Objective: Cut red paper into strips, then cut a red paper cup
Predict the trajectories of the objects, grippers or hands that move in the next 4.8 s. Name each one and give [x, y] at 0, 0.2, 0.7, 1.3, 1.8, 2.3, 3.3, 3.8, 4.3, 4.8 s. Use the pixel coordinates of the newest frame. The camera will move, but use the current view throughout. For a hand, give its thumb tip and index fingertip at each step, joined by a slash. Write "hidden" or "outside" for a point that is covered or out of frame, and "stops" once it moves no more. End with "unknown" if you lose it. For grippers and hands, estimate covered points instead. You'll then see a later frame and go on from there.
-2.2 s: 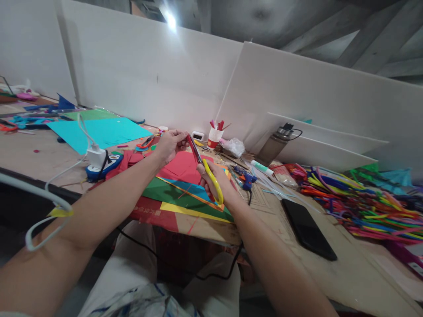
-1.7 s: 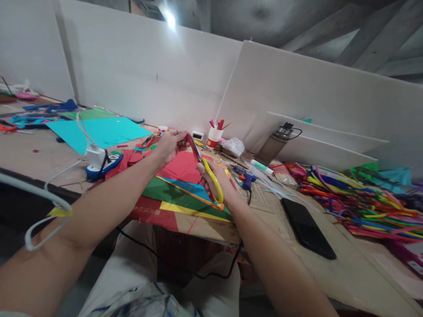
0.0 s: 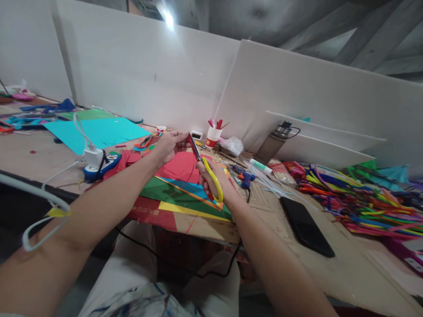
yellow and red handled scissors: [202, 164] [201, 164] [201, 164] [202, 163] [219, 157] [211, 159] [217, 157] [210, 159] [212, 159] hidden
red paper strip: [192, 144] [192, 144] [191, 144] [192, 148] [195, 156] [193, 159] [191, 154] [192, 167] [197, 165] [201, 162]
left hand: [190, 132]/[188, 137] [188, 133]/[188, 136] [188, 134]/[187, 137] [188, 137]/[188, 140] [183, 136]/[184, 138] [183, 136]/[181, 136] [179, 132]/[178, 135] [186, 140]/[185, 141] [189, 139]/[189, 143] [202, 161]/[206, 152]
right hand: [194, 164]/[195, 168] [194, 165]/[195, 169] [194, 163]/[194, 167] [196, 161]/[198, 170] [206, 154]/[211, 157] [199, 169]/[207, 159] [203, 161]/[210, 156] [198, 165]/[204, 159] [199, 166]/[203, 160] unknown

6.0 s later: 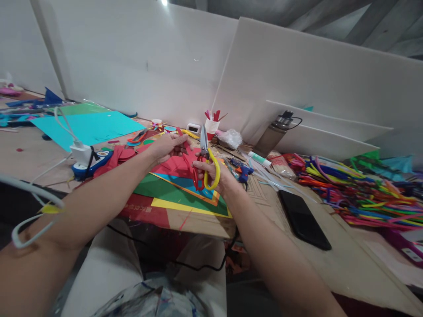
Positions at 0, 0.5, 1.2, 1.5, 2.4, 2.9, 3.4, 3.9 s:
yellow and red handled scissors: [206, 156] [206, 155] [216, 152] [205, 154] [208, 151] [204, 145] [201, 148] [205, 145]
red paper strip: [188, 153] [191, 153] [181, 149] [168, 148] [171, 150] [173, 142] [165, 139] [165, 138]
red paper strip: hidden hidden hidden hidden hidden [191, 154] [181, 136] [181, 136]
left hand: [191, 134]/[190, 144] [194, 144]/[196, 147] [180, 140]/[183, 140] [174, 136]/[175, 133] [188, 144]/[184, 142] [190, 138]/[187, 146] [184, 135]/[175, 138] [183, 134]/[173, 137]
right hand: [192, 163]/[197, 155] [193, 159]/[195, 154] [204, 150]/[208, 151] [195, 158]/[201, 152] [197, 158]/[202, 150] [192, 156]/[197, 145] [189, 159]/[196, 150] [189, 153]/[200, 145]

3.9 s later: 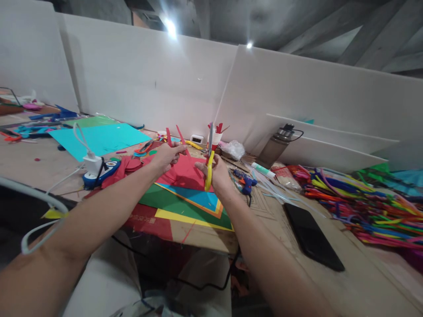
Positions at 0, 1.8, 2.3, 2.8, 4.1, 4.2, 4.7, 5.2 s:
yellow and red handled scissors: [210, 157] [210, 159] [210, 158] [206, 158] [196, 167] stops
red paper strip: [171, 150] [180, 156] [180, 156] [174, 153] [160, 149] stops
red paper strip: [186, 148] [193, 154] [197, 160] [192, 153] [178, 143] stops
left hand: [189, 146]/[179, 149] [198, 155]/[192, 157] [197, 154]/[190, 156] [191, 146]/[184, 149] [170, 130]/[164, 134] [170, 131]/[164, 134] [174, 133]/[169, 136] [176, 133]/[169, 137]
right hand: [194, 164]/[204, 156] [196, 160]/[201, 158] [195, 163]/[201, 157] [199, 155]/[197, 161] [195, 165]/[190, 172] [194, 166]/[190, 173] [193, 167]/[190, 173] [191, 169]/[191, 174]

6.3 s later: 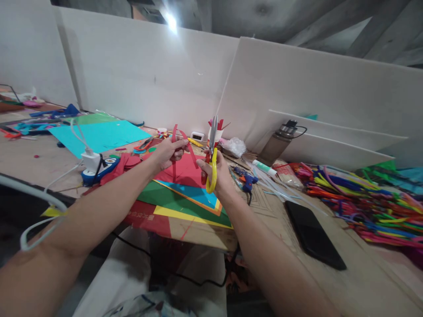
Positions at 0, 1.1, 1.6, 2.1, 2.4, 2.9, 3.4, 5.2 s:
yellow and red handled scissors: [211, 155] [196, 163] [195, 164] [194, 165] [194, 165] [194, 164] [199, 162] hidden
red paper strip: [174, 151] [165, 146] [164, 144] [165, 146] [165, 146] [165, 146] [168, 147] [171, 151]
red paper strip: [191, 150] [181, 142] [180, 139] [181, 141] [181, 142] [181, 141] [183, 141] [186, 144]
left hand: [191, 142]/[182, 144] [179, 133]/[172, 136] [180, 133]/[172, 137] [180, 133]/[170, 137] [181, 133]/[172, 137] [181, 134]/[171, 138] [182, 134]/[174, 139] [185, 142]/[181, 143]
right hand: [196, 159]/[206, 152] [189, 165]/[193, 169] [190, 163]/[190, 170] [190, 164]/[190, 171] [190, 163]/[190, 172] [188, 164]/[190, 172] [194, 159]/[194, 165] unknown

